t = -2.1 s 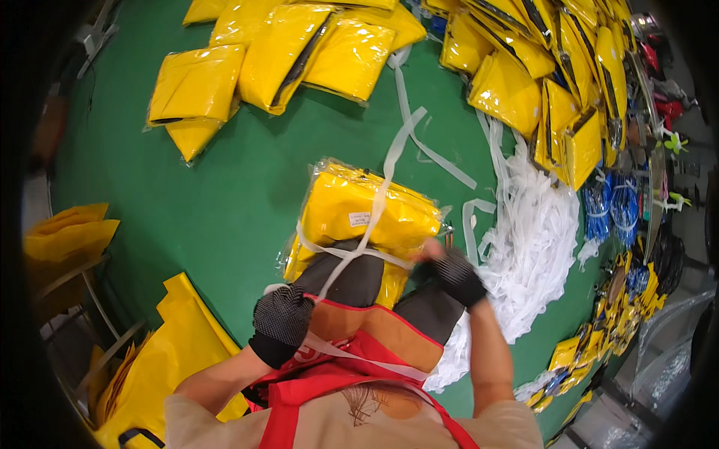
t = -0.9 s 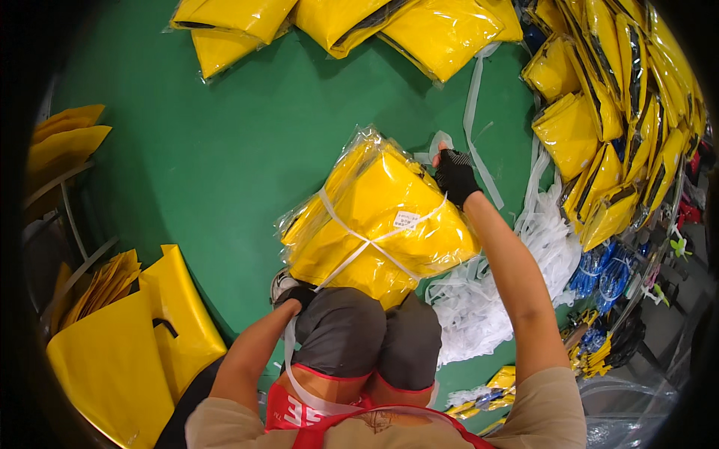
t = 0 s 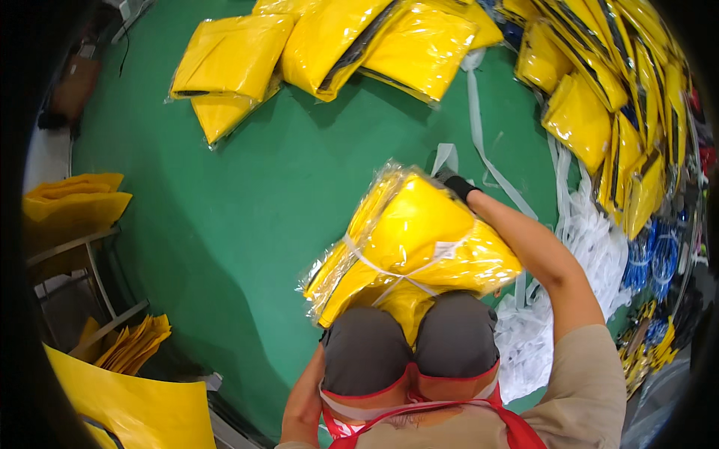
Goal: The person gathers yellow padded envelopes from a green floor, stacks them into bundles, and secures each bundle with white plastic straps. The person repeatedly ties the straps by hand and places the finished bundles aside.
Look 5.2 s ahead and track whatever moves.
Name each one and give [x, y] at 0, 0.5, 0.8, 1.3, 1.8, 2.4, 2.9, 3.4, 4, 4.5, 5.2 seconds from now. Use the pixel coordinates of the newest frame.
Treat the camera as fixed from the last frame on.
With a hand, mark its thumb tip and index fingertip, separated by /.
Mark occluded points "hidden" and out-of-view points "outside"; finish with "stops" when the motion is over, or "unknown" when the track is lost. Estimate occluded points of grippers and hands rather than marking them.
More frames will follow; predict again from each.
bundle of yellow padded envelopes: [407, 247] [470, 209] [469, 237] [471, 211] stops
long white plastic strap: [393, 411] [403, 364] [429, 366] [433, 322] [491, 304] [513, 279] [471, 290] [477, 289] [452, 291] [422, 319] [434, 338]
left hand: [351, 303]/[344, 289] [358, 229]/[379, 203] [364, 274]/[388, 253] [350, 199]/[336, 209] [376, 182]/[386, 202] [513, 172]/[506, 175] [486, 173]/[476, 173] [487, 177]/[478, 169] [352, 196]/[328, 177] [426, 202]/[390, 206] [407, 215]/[401, 211]
right hand: [425, 175]/[429, 187] [563, 263]/[544, 257] [519, 294]/[511, 294] [500, 294]/[496, 293] [543, 309]/[535, 312] [521, 140]/[510, 152] [497, 188]/[497, 189] [499, 179]/[501, 188] [528, 194]/[523, 194] [485, 260]/[475, 265] [392, 191]/[398, 195]

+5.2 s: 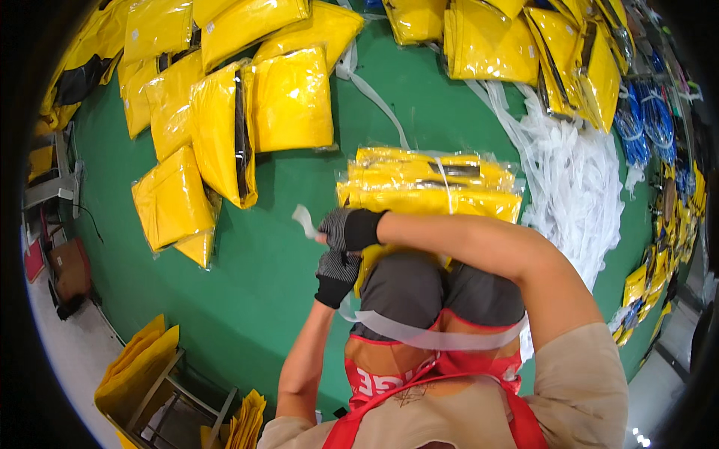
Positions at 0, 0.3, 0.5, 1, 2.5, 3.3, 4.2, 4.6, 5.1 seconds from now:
long white plastic strap: [421, 337] [437, 337] [440, 306] [410, 260] [397, 275] [392, 282] [431, 252] [460, 261] [467, 268]
left hand: [356, 254]/[353, 249] [361, 245]/[356, 254] [370, 245]/[364, 258] [325, 192]/[317, 204] [288, 221]/[295, 229] [316, 205]/[330, 222] [319, 216]/[336, 220] [317, 216]/[336, 207] [318, 212]/[333, 209]
right hand: [330, 251]/[339, 246] [329, 228]/[329, 225] [330, 221]/[330, 220] [330, 232]/[327, 226] [345, 233]/[346, 224] [337, 241]/[347, 241] [324, 218]/[322, 204] [335, 223]/[335, 219] [347, 233]/[345, 230]

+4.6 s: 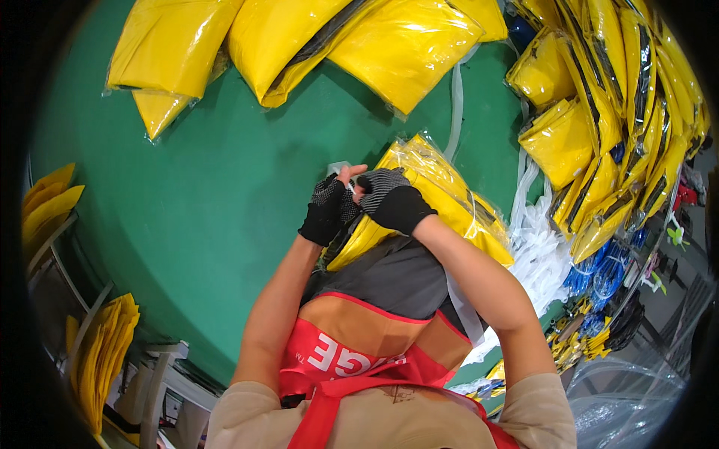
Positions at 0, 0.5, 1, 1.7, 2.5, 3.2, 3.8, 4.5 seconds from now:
long white plastic strap: [461, 303] [468, 312] [463, 279] [460, 288] [461, 266] [466, 285] [466, 285] [374, 200]
left hand: [342, 168]/[363, 170] [345, 163]/[361, 172] [311, 189]/[291, 176] [345, 130]/[346, 134] [377, 213]/[370, 199] [365, 210]/[365, 197] [354, 202]/[355, 193] [328, 169]/[320, 141]
right hand: [358, 190]/[359, 184] [362, 207]/[360, 201] [368, 201]/[369, 200] [367, 213]/[366, 206] [376, 216]/[377, 212] [369, 213]/[362, 206] [378, 208]/[367, 202] [397, 265]/[396, 240]

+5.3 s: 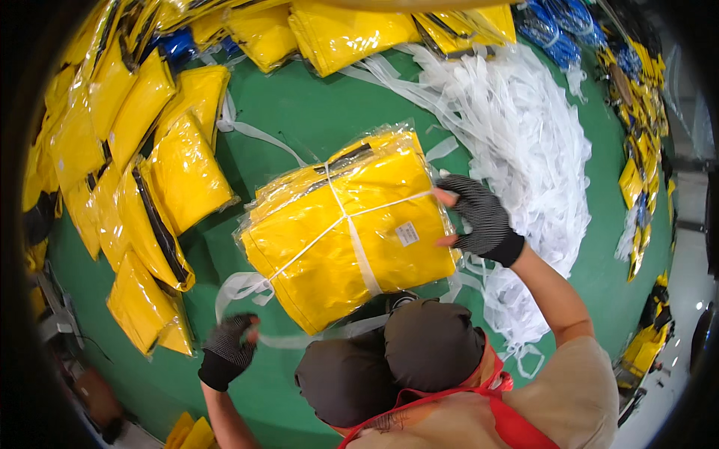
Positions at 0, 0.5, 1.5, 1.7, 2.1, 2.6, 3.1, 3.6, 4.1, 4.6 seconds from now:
bundle of yellow padded envelopes: [348, 228] [338, 233] [318, 197] [322, 201] [317, 197] [327, 199] [326, 199] [332, 202] [336, 198] [306, 167]
left hand: [259, 334]/[255, 320] [358, 286]/[344, 272] [204, 230]/[168, 185] [311, 212]/[285, 162] [196, 230]/[200, 216] [238, 254]/[240, 231] [263, 245]/[233, 210] [280, 243]/[255, 237] [197, 245]/[245, 229] [205, 207]/[236, 195]
right hand: [439, 243]/[435, 190] [410, 253]/[428, 247] [392, 153]/[410, 96] [324, 222]/[331, 151] [433, 101]/[415, 95] [416, 182]/[409, 145] [411, 232]/[425, 181] [410, 197]/[420, 166] [459, 157]/[414, 174] [435, 134]/[429, 133]

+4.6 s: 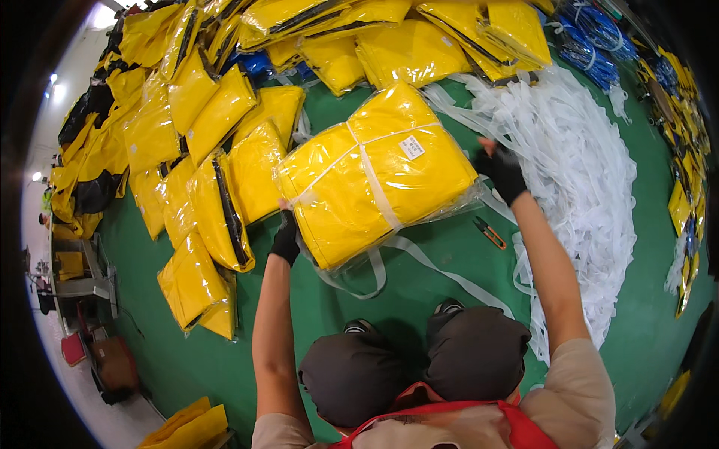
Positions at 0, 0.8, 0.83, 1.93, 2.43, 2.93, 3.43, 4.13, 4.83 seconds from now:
bundle of yellow padded envelopes: [374, 177] [374, 177] [374, 177] [374, 177] [374, 177] [395, 173] [328, 189] [231, 361] [249, 384]
long white plastic strap: [410, 247] [314, 289] [310, 291] [365, 307] [365, 307] [365, 307] [365, 307] [365, 307] [390, 307]
white plastic strap: [302, 129] [302, 129] [302, 129] [302, 129] [302, 129] [302, 129] [302, 129] [302, 129] [367, 164]
orange and black thread snips: [490, 233] [311, 268] [305, 267] [287, 260] [316, 230] hidden hidden hidden hidden
left hand: [281, 199]/[309, 197] [280, 281]/[288, 282] [276, 282]/[285, 283] [302, 277]/[297, 265] [304, 217]/[303, 212] [319, 209]/[335, 204] [327, 261]/[341, 249] [210, 400]/[200, 399] [352, 303]/[348, 295]
right hand: [485, 153]/[480, 153] [316, 270]/[329, 275] [311, 271]/[324, 278] [283, 294]/[302, 266] [331, 224]/[334, 219] [444, 127]/[446, 126] [291, 133]/[294, 122] [230, 313]/[239, 309] [415, 165]/[423, 151]

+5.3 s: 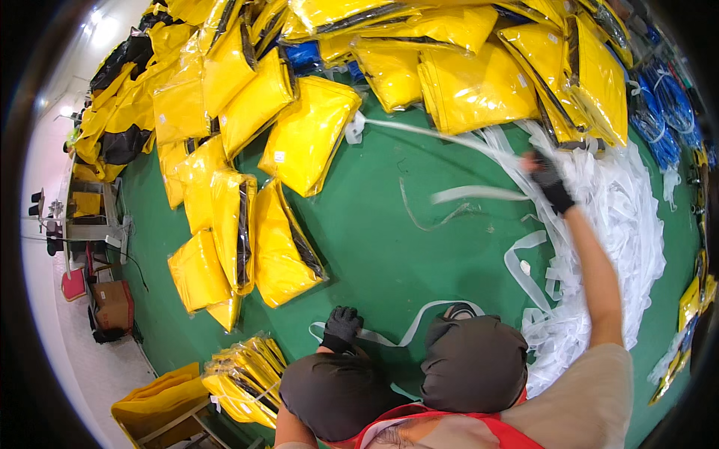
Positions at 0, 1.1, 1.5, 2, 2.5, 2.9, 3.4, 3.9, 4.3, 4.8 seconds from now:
long white plastic strap: [393, 342] [387, 304] [387, 259] [286, 306] [337, 250] [335, 246] [335, 246] [310, 286] [294, 261] [321, 228]
white plastic strap: [455, 139] [413, 117] [413, 117] [413, 117] [413, 117] [413, 117] hidden hidden hidden hidden
yellow padded envelope: [284, 247] [284, 247] [284, 247] [284, 247] [284, 247] [277, 194] [240, 170] stops
yellow padded envelope with wide black edge: [234, 230] [234, 230] [234, 230] [234, 230] [234, 230] [219, 187] [202, 188] stops
yellow padded envelope: [199, 272] [199, 272] [199, 272] [199, 272] [199, 272] [199, 272] [191, 255] [169, 227] stops
yellow padded envelope: [227, 312] [227, 312] [227, 312] [227, 312] [227, 312] [227, 312] [220, 287] [187, 249] stops
left hand: [359, 325]/[359, 313] [329, 203]/[322, 189] [309, 259]/[306, 251] [65, 256]/[63, 259] [209, 310]/[205, 300] [280, 248]/[270, 220] [232, 291]/[234, 292] [240, 313]/[231, 331] [198, 324]/[191, 325] [310, 181]/[314, 186]
right hand: [537, 166]/[535, 164] [446, 299]/[444, 282] [449, 261]/[454, 252] [452, 299]/[452, 295] [468, 191]/[469, 166] [357, 263]/[371, 252] [396, 253]/[399, 242] [381, 242]/[379, 236] [336, 194]/[348, 189] [408, 156]/[428, 144]

